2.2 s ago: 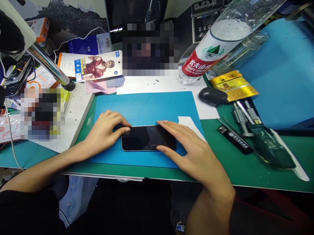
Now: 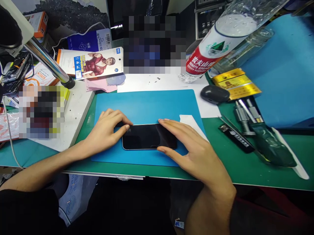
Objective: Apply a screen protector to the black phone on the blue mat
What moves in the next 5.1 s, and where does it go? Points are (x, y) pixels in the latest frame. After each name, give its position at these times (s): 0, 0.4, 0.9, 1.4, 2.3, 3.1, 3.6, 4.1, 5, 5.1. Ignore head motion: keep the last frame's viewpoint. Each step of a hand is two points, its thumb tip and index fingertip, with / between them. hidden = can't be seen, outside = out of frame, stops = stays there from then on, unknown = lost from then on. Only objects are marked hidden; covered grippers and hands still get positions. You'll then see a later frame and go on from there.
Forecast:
white cleaning wipe: (190, 123) (190, 123) (190, 123) (190, 123) (190, 123) (190, 123) (190, 123) (185, 127) (127, 129) (130, 126)
black phone: (149, 137) (149, 137) (149, 137) (148, 137) (146, 136) (147, 137) (146, 136) (148, 137) (149, 130) (147, 131)
left hand: (129, 126)/(129, 127) (130, 130)/(130, 127) (132, 129)/(129, 128) (138, 139)/(134, 125) (140, 150)/(137, 124) (141, 151)/(136, 125) (140, 150)/(137, 125) (141, 151)/(137, 125) (139, 152)/(124, 127) (140, 155)/(124, 127)
right hand: (158, 145)/(158, 121) (157, 145)/(159, 121) (163, 144)/(163, 122) (164, 162)/(162, 142) (164, 149)/(166, 129) (163, 155)/(167, 130) (164, 144)/(164, 125) (191, 150)/(188, 133) (135, 137)/(127, 131) (137, 137)/(130, 131)

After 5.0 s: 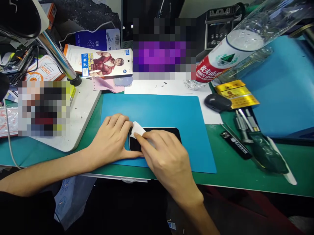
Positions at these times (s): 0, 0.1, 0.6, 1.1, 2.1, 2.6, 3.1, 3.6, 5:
white cleaning wipe: (137, 130) (140, 127) (135, 132) (159, 131) (171, 130) (163, 128) (159, 128) (153, 126) (135, 141)
black phone: (156, 133) (154, 133) (156, 132) (152, 140) (153, 140) (152, 140) (150, 140) (146, 140) (157, 140)
left hand: (145, 154)/(130, 128) (146, 157)/(130, 128) (145, 151)/(130, 129) (145, 156)/(138, 127) (146, 156)/(139, 128) (145, 156)/(138, 127) (145, 156)/(140, 128) (146, 154)/(140, 128) (130, 129)/(137, 115)
right hand: (143, 139)/(135, 132) (145, 139)/(137, 132) (140, 140)/(133, 134) (164, 144)/(158, 136) (157, 159)/(169, 135) (149, 156)/(159, 132) (147, 155)/(157, 131) (142, 153)/(151, 129) (126, 167)/(131, 144)

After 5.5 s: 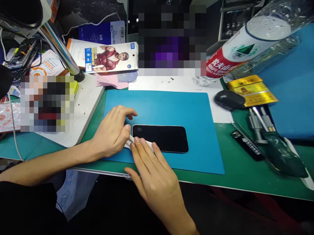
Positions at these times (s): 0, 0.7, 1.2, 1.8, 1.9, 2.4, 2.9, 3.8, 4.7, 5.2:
white cleaning wipe: (134, 140) (136, 135) (140, 134) (148, 126) (149, 122) (160, 126) (172, 126) (179, 140) (227, 129) (227, 129)
black phone: (160, 138) (162, 138) (163, 136) (173, 134) (177, 135) (150, 138) (156, 137) stops
left hand: (131, 125)/(137, 117) (131, 123)/(135, 118) (132, 124)/(135, 119) (133, 124)/(136, 119) (133, 124)/(137, 119) (133, 126)/(137, 122) (134, 127)/(138, 123) (135, 127)/(141, 123) (137, 146)/(145, 138) (136, 147)/(145, 136)
right hand: (125, 164)/(131, 144) (125, 156)/(131, 135) (131, 158)/(138, 136) (138, 151)/(146, 129) (138, 146)/(146, 125) (148, 150)/(157, 127) (162, 150)/(171, 129) (180, 158)/(182, 144) (175, 139)/(173, 122) (171, 140)/(171, 123)

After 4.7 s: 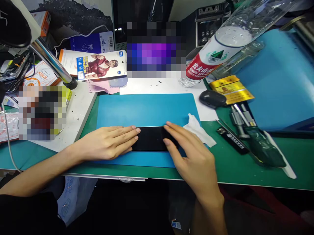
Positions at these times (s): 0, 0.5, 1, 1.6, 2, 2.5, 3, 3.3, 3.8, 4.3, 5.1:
left hand: (130, 148)/(137, 140) (129, 150)/(137, 138) (128, 152)/(139, 142) (129, 151)/(138, 142) (129, 151)/(137, 142) (130, 151)/(136, 140) (131, 150)/(137, 139) (130, 151)/(137, 140) (130, 150)/(138, 139) (129, 149)/(140, 141) (131, 146)/(141, 136)
right hand: (165, 140)/(162, 124) (162, 141)/(161, 125) (162, 141)/(161, 125) (162, 141)/(160, 125) (162, 141)/(160, 126) (162, 141)/(161, 126) (161, 141)/(162, 126) (162, 141)/(161, 126) (162, 140)/(161, 125) (152, 148)/(161, 125) (156, 144)/(162, 123)

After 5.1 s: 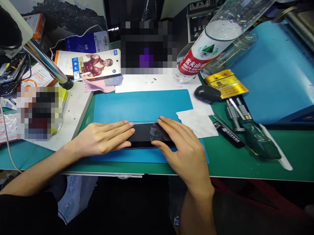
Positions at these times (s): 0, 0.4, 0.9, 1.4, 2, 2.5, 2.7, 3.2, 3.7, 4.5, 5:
white cleaning wipe: (198, 123) (198, 123) (198, 123) (198, 123) (198, 123) (192, 119) (172, 130) (168, 129) (168, 133) (160, 125) (152, 124)
clear glass screen protector: (146, 132) (148, 128) (146, 111) (140, 109) (138, 108) stops
black phone: (145, 136) (148, 136) (148, 136) (148, 136) (148, 136) (147, 135) (146, 135) (146, 136) (144, 136) (141, 136) (134, 137)
left hand: (126, 143)/(136, 133) (124, 132)/(135, 125) (120, 108)/(126, 105) (117, 110)/(116, 94) (121, 122)/(119, 93) (136, 151)/(133, 129) (136, 151)/(133, 132) (137, 153)/(136, 128) (138, 153)/(137, 127) (139, 152)/(135, 126) (138, 150)/(136, 126)
right hand: (151, 140)/(156, 120) (160, 142)/(176, 109) (170, 136)/(193, 106) (158, 137)/(173, 108) (176, 125)/(187, 100) (186, 128)/(184, 126) (171, 146)/(168, 142) (158, 154)/(163, 132) (154, 161)/(158, 138) (141, 148)/(150, 123) (134, 148)/(141, 122)

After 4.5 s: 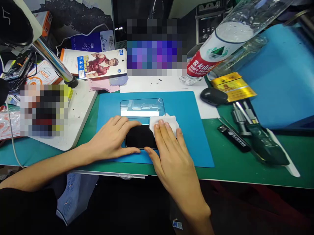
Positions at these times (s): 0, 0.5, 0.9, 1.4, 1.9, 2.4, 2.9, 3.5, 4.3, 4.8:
white cleaning wipe: (164, 126) (156, 126) (163, 129) (169, 126) (169, 132) (162, 133) (157, 134) (151, 130) (144, 133) (142, 129)
black phone: (146, 137) (139, 137) (143, 137) (148, 136) (147, 138) (143, 139) (139, 139) (136, 141) (168, 135) (165, 136)
left hand: (143, 153)/(140, 127) (143, 151)/(141, 126) (143, 153)/(140, 127) (143, 153)/(140, 126) (142, 153)/(140, 127) (143, 153)/(140, 127) (144, 154)/(140, 127) (143, 154)/(141, 126) (143, 154)/(141, 125) (123, 135)/(135, 120)
right hand: (145, 149)/(156, 123) (138, 148)/(147, 123) (148, 153)/(154, 131) (156, 149)/(163, 127) (156, 157)/(163, 133) (149, 160)/(156, 136) (145, 163)/(150, 138) (136, 155)/(142, 131) (132, 161)/(136, 136) (129, 159)/(133, 134)

